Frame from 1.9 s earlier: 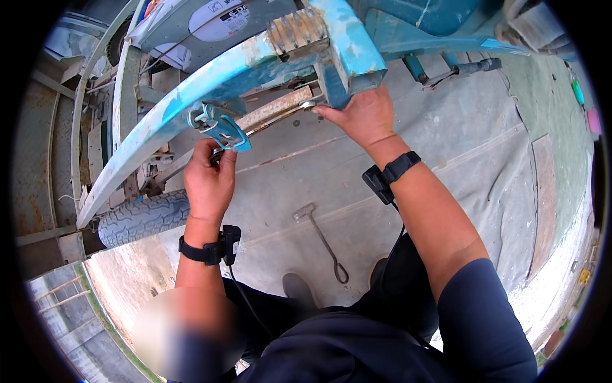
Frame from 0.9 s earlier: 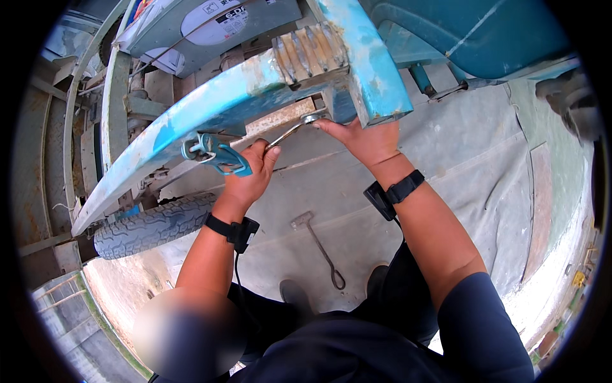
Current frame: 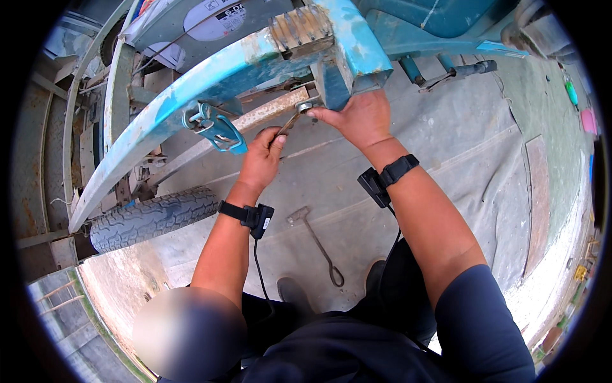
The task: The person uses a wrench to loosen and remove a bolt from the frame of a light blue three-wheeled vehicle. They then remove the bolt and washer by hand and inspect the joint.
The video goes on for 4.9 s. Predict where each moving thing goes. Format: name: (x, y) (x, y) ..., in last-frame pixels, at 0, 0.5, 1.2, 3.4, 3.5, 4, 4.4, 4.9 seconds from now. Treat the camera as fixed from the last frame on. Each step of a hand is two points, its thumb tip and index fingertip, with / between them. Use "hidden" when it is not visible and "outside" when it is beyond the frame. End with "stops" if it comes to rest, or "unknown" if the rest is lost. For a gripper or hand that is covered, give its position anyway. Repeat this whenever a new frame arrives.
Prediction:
silver metal wrench: (287, 126) (277, 127) (265, 131) (290, 129) (301, 142) (272, 131) (270, 128) (263, 127)
left hand: (284, 137)/(284, 133) (266, 141)/(262, 134) (239, 154)/(236, 143) (284, 147)/(283, 144) (286, 147)/(285, 142) (257, 150)/(252, 141) (254, 149)/(251, 136) (236, 151)/(231, 147)

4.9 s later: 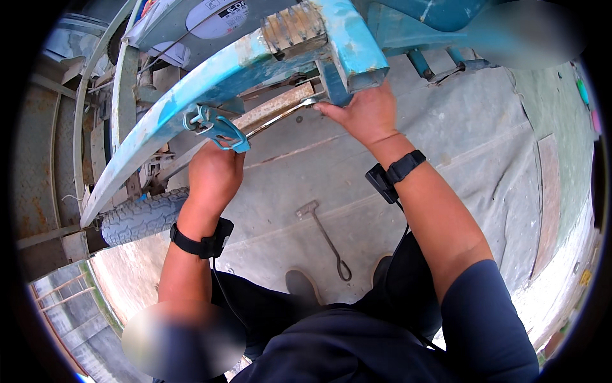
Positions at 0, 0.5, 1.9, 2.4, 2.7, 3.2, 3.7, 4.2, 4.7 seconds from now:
silver metal wrench: (270, 123) (281, 131) (277, 128) (270, 125) (272, 124) (285, 130) (294, 126) (291, 125) (276, 126)
left hand: (244, 147)/(238, 143) (269, 149)/(259, 152) (253, 156)/(253, 141) (247, 148)/(241, 141) (250, 147)/(241, 144) (276, 148)/(267, 154) (292, 144)/(290, 143) (276, 145)/(277, 137) (251, 153)/(250, 138)

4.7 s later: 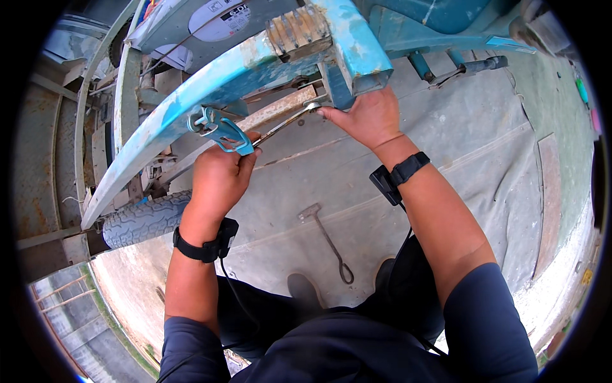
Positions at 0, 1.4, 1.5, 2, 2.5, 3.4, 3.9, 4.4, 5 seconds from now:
silver metal wrench: (277, 128) (295, 126) (293, 127) (293, 126) (294, 125) (281, 130) (266, 130) (267, 129) (270, 126)
left hand: (253, 155)/(252, 140) (289, 149)/(291, 148) (284, 152)/(288, 150) (283, 155)/(285, 153) (285, 150)/(285, 145) (256, 161)/(256, 147) (238, 151)/(237, 141) (239, 148)/(236, 140) (244, 147)/(238, 145)

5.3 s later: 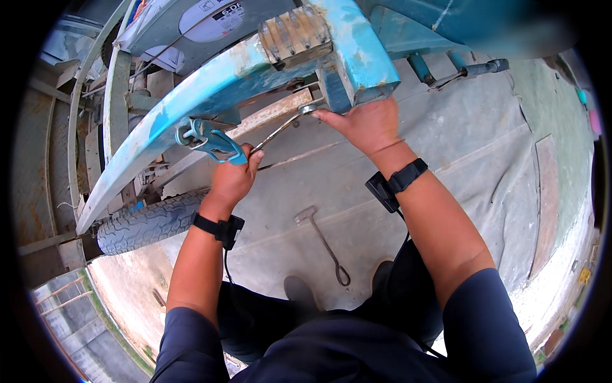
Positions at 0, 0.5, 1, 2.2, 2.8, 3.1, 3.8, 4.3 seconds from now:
silver metal wrench: (275, 133) (289, 124) (285, 132) (304, 122) (309, 120) (300, 122) (280, 135) (277, 126)
left hand: (261, 153)/(251, 159) (283, 146)/(278, 138) (279, 180)/(276, 175) (316, 122)/(310, 124) (320, 130)/(319, 131) (302, 135)/(296, 132) (273, 150)/(273, 131) (267, 141)/(263, 128)

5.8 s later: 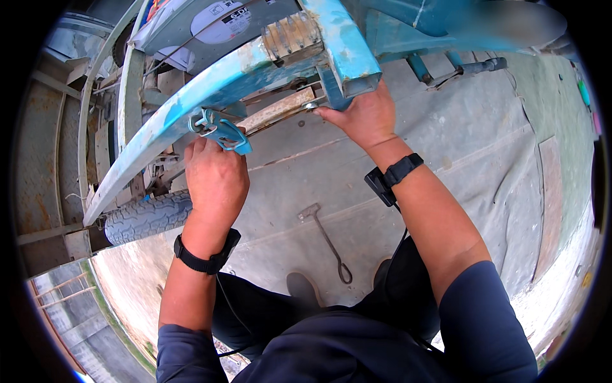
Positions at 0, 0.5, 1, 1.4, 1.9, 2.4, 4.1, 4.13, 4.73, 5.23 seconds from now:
silver metal wrench: (266, 125) (279, 131) (297, 128) (297, 128) (303, 116) (307, 112) (297, 126) (296, 125) (282, 121) (283, 120)
left hand: (232, 151)/(238, 131) (257, 153)/(254, 151) (293, 145)/(283, 135) (299, 153)/(284, 135) (352, 122)/(358, 114) (336, 119)/(342, 115) (288, 142)/(287, 132) (288, 142)/(287, 131) (272, 135)/(270, 124) (273, 133)/(270, 124)

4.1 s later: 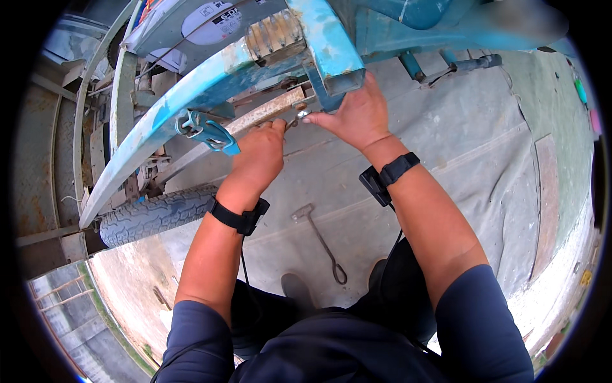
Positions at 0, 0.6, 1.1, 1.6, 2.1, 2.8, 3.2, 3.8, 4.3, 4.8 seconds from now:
silver metal wrench: (289, 124) (274, 120) (275, 119) (276, 129) (289, 125) (301, 112) (312, 123) (302, 124) (282, 129) (274, 130)
left hand: (281, 142)/(279, 131) (264, 135)/(262, 123) (265, 133)/(262, 124) (261, 148)/(259, 131) (275, 145)/(276, 140) (334, 122)/(338, 124) (330, 130)/(330, 129) (302, 137)/(301, 132) (271, 149)/(272, 136) (258, 150)/(259, 135)

